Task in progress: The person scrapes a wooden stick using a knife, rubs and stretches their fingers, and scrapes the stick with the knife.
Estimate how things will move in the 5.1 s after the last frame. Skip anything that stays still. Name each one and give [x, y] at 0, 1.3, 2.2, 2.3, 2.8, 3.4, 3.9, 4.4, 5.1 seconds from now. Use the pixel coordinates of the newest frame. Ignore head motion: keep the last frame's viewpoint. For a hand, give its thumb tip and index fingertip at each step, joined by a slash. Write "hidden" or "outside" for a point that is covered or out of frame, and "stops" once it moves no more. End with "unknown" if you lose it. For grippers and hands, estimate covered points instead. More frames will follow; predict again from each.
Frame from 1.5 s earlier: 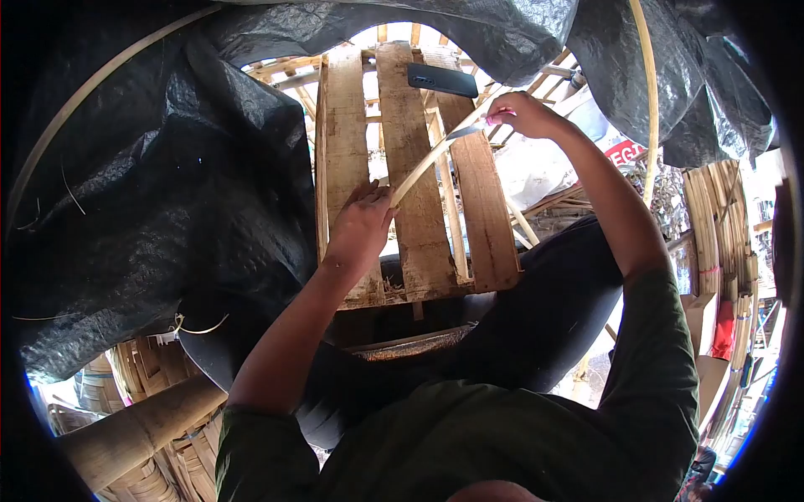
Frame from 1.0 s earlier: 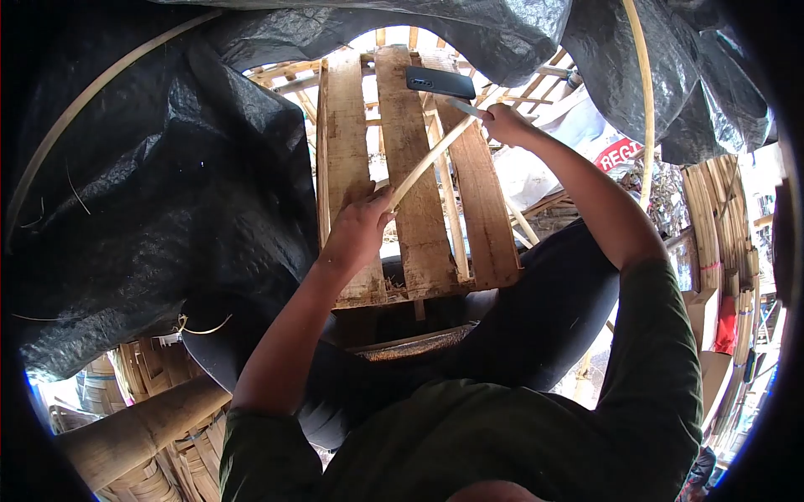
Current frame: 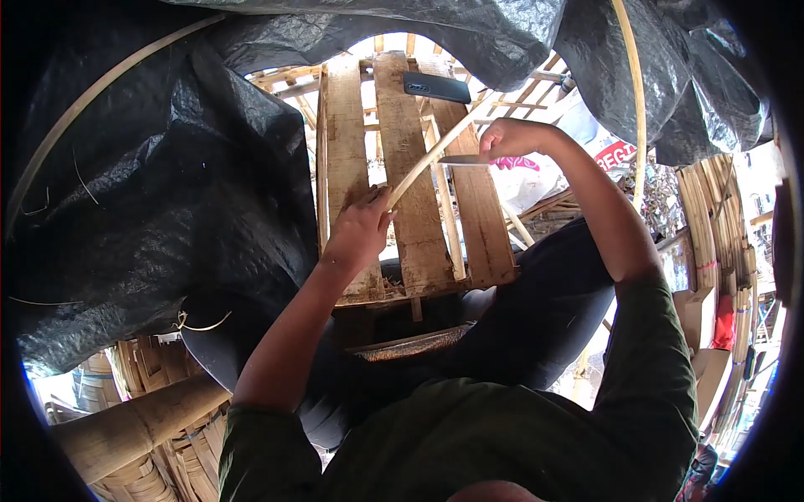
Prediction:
long pale wooden stick: [432, 154] [418, 157] [418, 157] [418, 157] [419, 158] [415, 163] stops
knife with pink handle: [487, 159] [426, 177] [429, 184] [432, 184] [465, 136] [431, 136] [417, 181] [432, 180] [470, 97]
left hand: [389, 213]/[388, 190] [407, 240]/[427, 224] [409, 240]/[440, 212] [413, 242]/[446, 214] [378, 243]/[404, 226] [351, 197]/[341, 136] [415, 203]/[415, 170] [432, 209]/[422, 189] [352, 191]/[337, 125]
right hand: [487, 160]/[489, 163] [391, 207]/[407, 208] [393, 217]/[413, 214] [401, 218]/[419, 213] [436, 169]/[444, 164] [437, 151]/[415, 132] [415, 192]/[412, 135] [410, 197]/[414, 126] [486, 118]/[475, 102]

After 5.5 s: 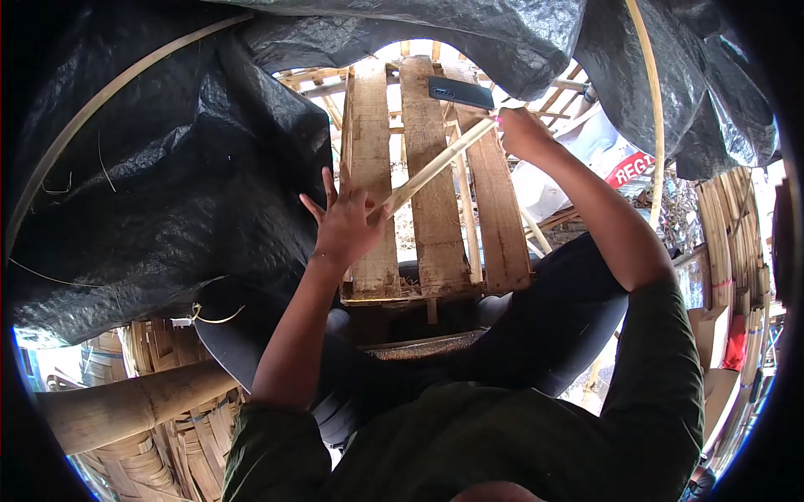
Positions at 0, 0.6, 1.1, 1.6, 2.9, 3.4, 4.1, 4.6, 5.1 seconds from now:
knife with pink handle: [494, 118] [494, 122] [492, 125] [464, 150] [446, 164] [443, 165] [490, 128] [458, 156] [451, 159]
left hand: [377, 206]/[368, 204] [397, 222]/[390, 215] [396, 217]/[396, 203] [392, 213]/[389, 204] [396, 219]/[397, 207] stops
right hand: [509, 132]/[506, 123] [491, 119]/[504, 135] [490, 124]/[500, 144] [461, 150]/[477, 167] [437, 164]/[459, 181] [437, 169]/[456, 181] [487, 129]/[496, 143] [454, 159]/[468, 175] [450, 165]/[463, 177]

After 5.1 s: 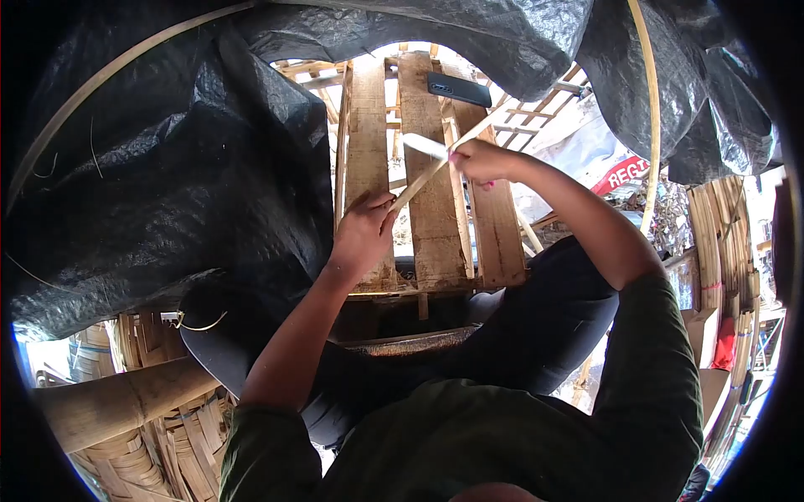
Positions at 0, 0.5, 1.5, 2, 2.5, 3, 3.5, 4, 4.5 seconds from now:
long pale wooden stick: [437, 166] [449, 163] [450, 158] [445, 161] [453, 158] [449, 156] [446, 149] [447, 154] [447, 156]
knife with pink handle: [450, 154] [489, 125] [475, 141] [484, 153] [492, 160] [485, 142] [486, 141] [499, 132] [470, 156]
left hand: [392, 215]/[393, 200] [394, 224]/[409, 212] [401, 218]/[407, 199] [400, 217]/[401, 201] [387, 226]/[402, 205] [401, 208]/[401, 192] stops
right hand: [449, 160]/[462, 173] [486, 122]/[495, 131] [476, 143]/[485, 151] [482, 157]/[488, 162] [496, 168]/[499, 171] [485, 142]/[488, 146] [483, 132]/[489, 153] [493, 125]/[499, 144] [467, 150]/[473, 169]

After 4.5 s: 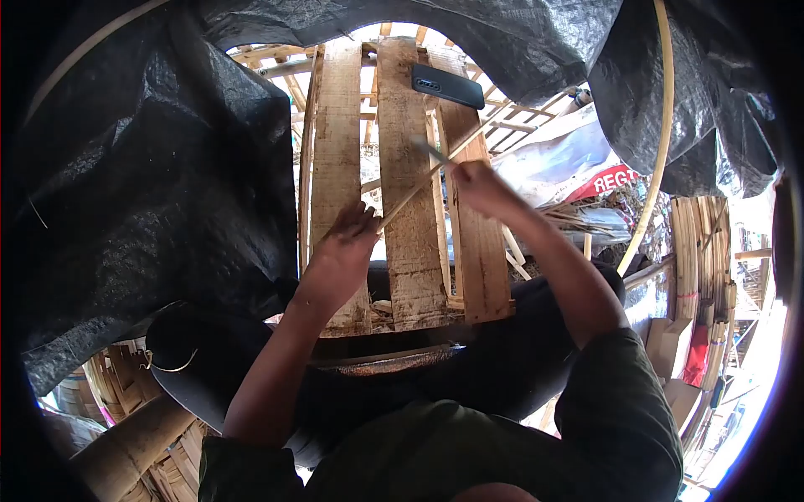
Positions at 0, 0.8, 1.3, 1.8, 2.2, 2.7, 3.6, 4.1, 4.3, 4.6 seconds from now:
long pale wooden stick: [431, 173] [428, 174] [424, 177] [408, 177] stops
knife with pink handle: [455, 167] [437, 179] [472, 147] [436, 155] [423, 149] stops
left hand: [372, 237]/[375, 219] [368, 236]/[376, 219] [370, 236]/[376, 216] [338, 227]/[367, 146] [340, 291]/[443, 222] [299, 375]/[373, 238] [364, 411]/[419, 267] [289, 348]/[319, 195] [271, 339]/[314, 198] [261, 353]/[312, 202]
right hand: [454, 166]/[459, 187] [438, 183]/[441, 201] [468, 145]/[476, 162] [403, 171]/[396, 154] [379, 325]/[377, 290] [480, 316]/[473, 306] [389, 337]/[387, 325] [457, 281]/[443, 282] [504, 264]/[455, 288] [529, 269]/[430, 282]

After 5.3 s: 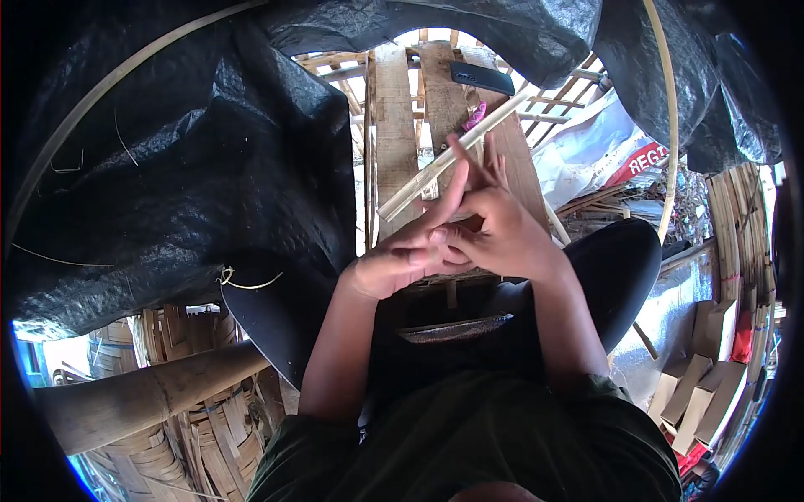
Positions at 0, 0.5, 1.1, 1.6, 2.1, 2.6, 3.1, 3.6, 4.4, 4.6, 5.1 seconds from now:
left hand: [424, 261]/[455, 169] [451, 257]/[436, 159] [402, 237]/[396, 127] [417, 236]/[424, 130] [453, 217]/[448, 162] [440, 212]/[450, 205] [477, 220]/[484, 196] [444, 209]/[451, 154] [502, 224]/[508, 218] [487, 238]/[495, 238] [483, 262]/[514, 196]
right hand: [437, 239]/[437, 213] [443, 221]/[444, 207] [477, 175]/[474, 181] [431, 238]/[437, 227] [435, 214]/[435, 152] [454, 201]/[434, 165] [508, 181]/[486, 139] [434, 170]/[449, 124] [542, 197]/[452, 169] [564, 245]/[456, 215] [572, 188]/[466, 163]

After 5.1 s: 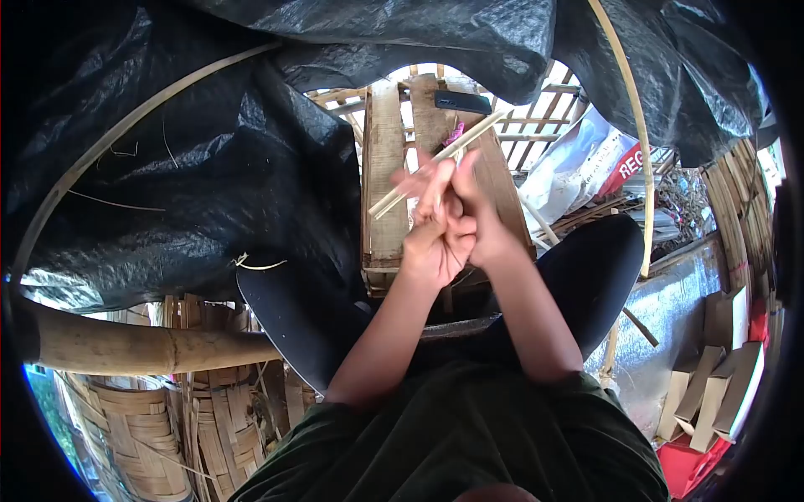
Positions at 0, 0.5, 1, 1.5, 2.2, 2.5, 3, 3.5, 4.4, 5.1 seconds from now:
long pale wooden stick: [436, 161] [436, 161] [430, 163] [427, 165] [442, 159] [455, 161] [452, 163] [454, 163] [448, 168] [447, 169]
knife with pink handle: [450, 141] [450, 141] [450, 141] [441, 147] [439, 127] [462, 110] [463, 164] [460, 165] [452, 177] [442, 190]
left hand: [420, 211]/[444, 166] [454, 224]/[462, 196] [377, 122]/[362, 81] [399, 187]/[384, 188] [414, 196]/[411, 183] [427, 203]/[426, 189] [422, 207]/[421, 198] [424, 203]/[426, 193] [411, 213]/[414, 199] [413, 210]/[415, 206]
right hand: [484, 151]/[418, 154] [484, 146]/[454, 146] [476, 104]/[477, 111] [445, 140]/[446, 135] [442, 126]/[442, 125] [456, 110]/[468, 114] [461, 164]/[479, 180] [460, 164]/[476, 183] [451, 177]/[469, 196] [442, 189]/[460, 207]

